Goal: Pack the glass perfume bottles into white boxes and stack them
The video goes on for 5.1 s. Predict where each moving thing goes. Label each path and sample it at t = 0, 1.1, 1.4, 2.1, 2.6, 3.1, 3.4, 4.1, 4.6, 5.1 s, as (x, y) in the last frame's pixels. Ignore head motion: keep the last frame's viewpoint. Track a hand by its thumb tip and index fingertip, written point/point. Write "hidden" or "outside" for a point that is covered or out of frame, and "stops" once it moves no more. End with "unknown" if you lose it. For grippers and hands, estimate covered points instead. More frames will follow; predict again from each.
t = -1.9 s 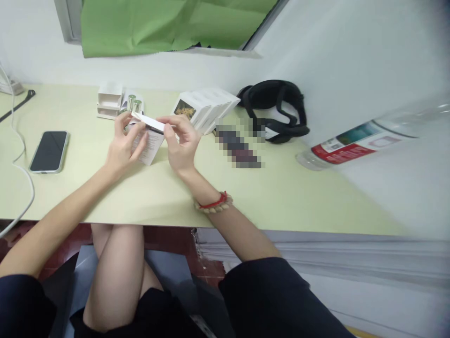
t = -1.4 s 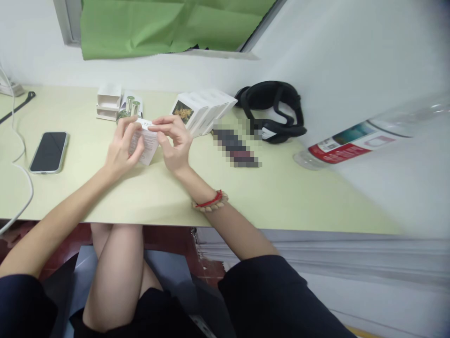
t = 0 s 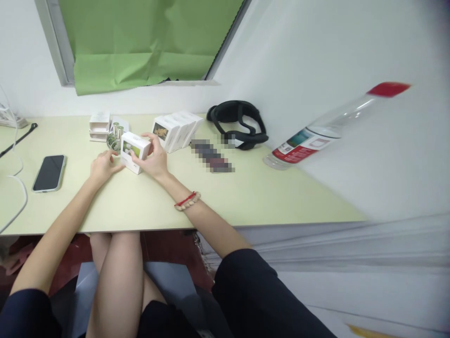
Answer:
white perfume box with green picture: (134, 152) (154, 141) (155, 141) (159, 139) stops
left hand: (122, 165)/(117, 158) (115, 163)/(116, 160) (113, 162)/(115, 160) (101, 157)/(102, 156) (108, 161)/(110, 159) stops
right hand: (132, 155)/(141, 137) (151, 144)/(158, 126) (152, 147)/(164, 126) (152, 147)/(169, 127) (156, 144)/(175, 124) (155, 143)/(171, 125) (156, 142)/(170, 126) (155, 144)/(179, 122) (153, 144)/(178, 120) (147, 149)/(150, 158)

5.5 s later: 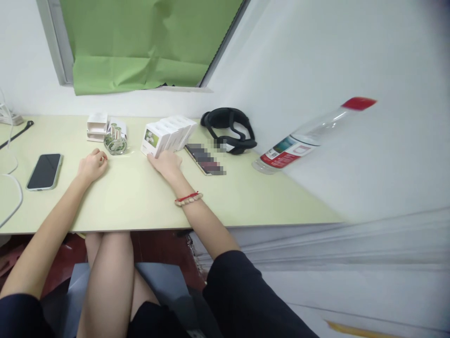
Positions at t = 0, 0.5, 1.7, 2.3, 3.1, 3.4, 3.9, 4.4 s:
round glass perfume bottle: (115, 142) (115, 142) (115, 142) (115, 142) (110, 142) (113, 141) (119, 140) (123, 137)
left hand: (104, 162)/(106, 161) (104, 163)/(106, 161) (103, 162)/(105, 160) (101, 161)/(102, 161) (104, 156)/(95, 140) (109, 152)/(102, 139) (114, 150)/(111, 137) (105, 147)/(108, 139)
right hand: (149, 155)/(156, 160) (149, 153)/(161, 158) (139, 161)/(138, 155) (130, 165)/(127, 162) (109, 156)/(113, 132) (113, 152)/(114, 134) (119, 145)/(116, 130) (113, 155)/(110, 157)

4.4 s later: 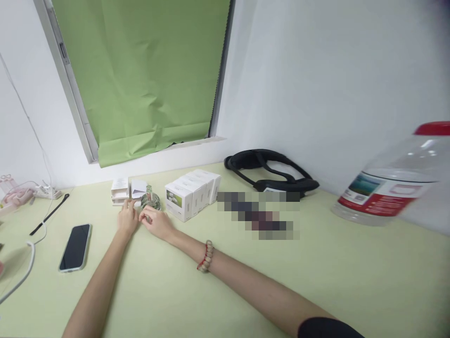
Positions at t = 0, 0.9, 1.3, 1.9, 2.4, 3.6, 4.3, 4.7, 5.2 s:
white folded cardboard liner: (139, 187) (140, 184) (139, 184) (139, 184) (131, 176) (137, 218) (135, 220) stops
left hand: (134, 210)/(136, 201) (135, 204)/(134, 191) (136, 204)/(136, 194) (136, 203)/(136, 189) (130, 199)/(123, 184) (117, 220)/(121, 210) (121, 213)/(124, 214) (118, 214)/(122, 216) (117, 215)/(122, 217)
right hand: (144, 218)/(140, 222) (142, 222)/(138, 226) (141, 221)/(137, 225) (141, 222)/(137, 226) (141, 219)/(135, 215) (136, 230)/(135, 208) (135, 235)/(129, 207) stops

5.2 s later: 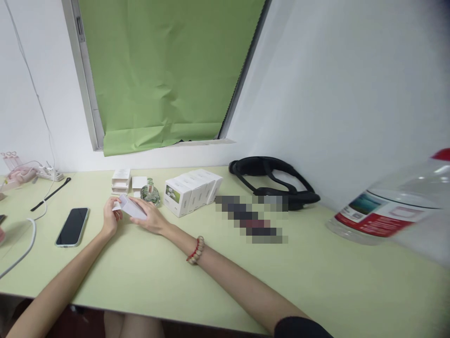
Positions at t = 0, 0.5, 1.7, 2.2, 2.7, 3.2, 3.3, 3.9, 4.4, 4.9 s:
left hand: (115, 201)/(119, 203) (116, 197)/(120, 197) (110, 195)/(122, 194) (117, 194)/(130, 194) (138, 205)/(132, 193) (134, 202)/(130, 194) (133, 201)/(132, 196) (128, 201)/(134, 207) (116, 195)/(121, 198) (118, 194)/(121, 187)
right hand: (130, 219)/(127, 197) (130, 217)/(128, 197) (131, 213)/(131, 194) (133, 209)/(131, 192) (136, 206)/(131, 191) (135, 210)/(131, 191) (134, 210)/(132, 192) (128, 224)/(136, 190) (129, 224)/(135, 191) (131, 221)/(131, 192)

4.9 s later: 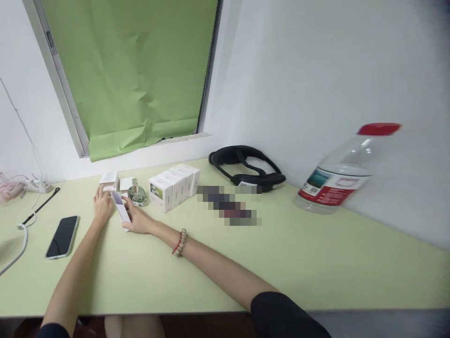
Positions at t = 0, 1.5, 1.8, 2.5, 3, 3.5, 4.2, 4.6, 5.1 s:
white folded cardboard liner: (121, 207) (139, 198) (136, 202) (129, 204) (131, 197) (147, 194) (149, 188) stops
white perfume box with open flaps: (108, 180) (114, 217) (115, 221) (105, 228) (96, 210) (114, 202) (121, 202) (125, 203) (130, 212)
left hand: (108, 200)/(110, 193) (116, 208)/(112, 205) (120, 214)/(114, 211) (110, 212)/(108, 216) (86, 196)/(88, 195) (116, 204)/(109, 194) (125, 210)/(120, 198) (132, 216)/(125, 211) (135, 221)/(129, 213)
right hand: (121, 225)/(120, 197) (128, 207)/(139, 192) (126, 212)/(136, 197) (127, 223)/(134, 198) (130, 213)/(139, 190) (140, 197)/(140, 196) (146, 193)/(141, 188) (136, 196)/(149, 186) (130, 201)/(148, 186)

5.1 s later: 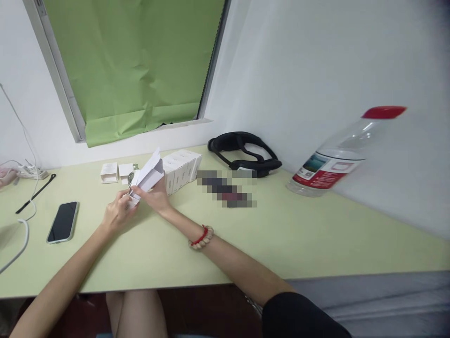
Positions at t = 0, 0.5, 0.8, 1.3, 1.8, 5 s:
white folded cardboard liner: (149, 174) (144, 176) (139, 177) (128, 183) (126, 180) hidden
white perfume box with open flaps: (132, 196) (131, 199) (128, 200) (129, 203) (129, 202) (107, 203)
right hand: (132, 185)/(148, 170) (127, 191)/(146, 170) (130, 193)/(144, 174) (129, 195)/(140, 173) (131, 192)/(137, 173) (138, 197)/(138, 174)

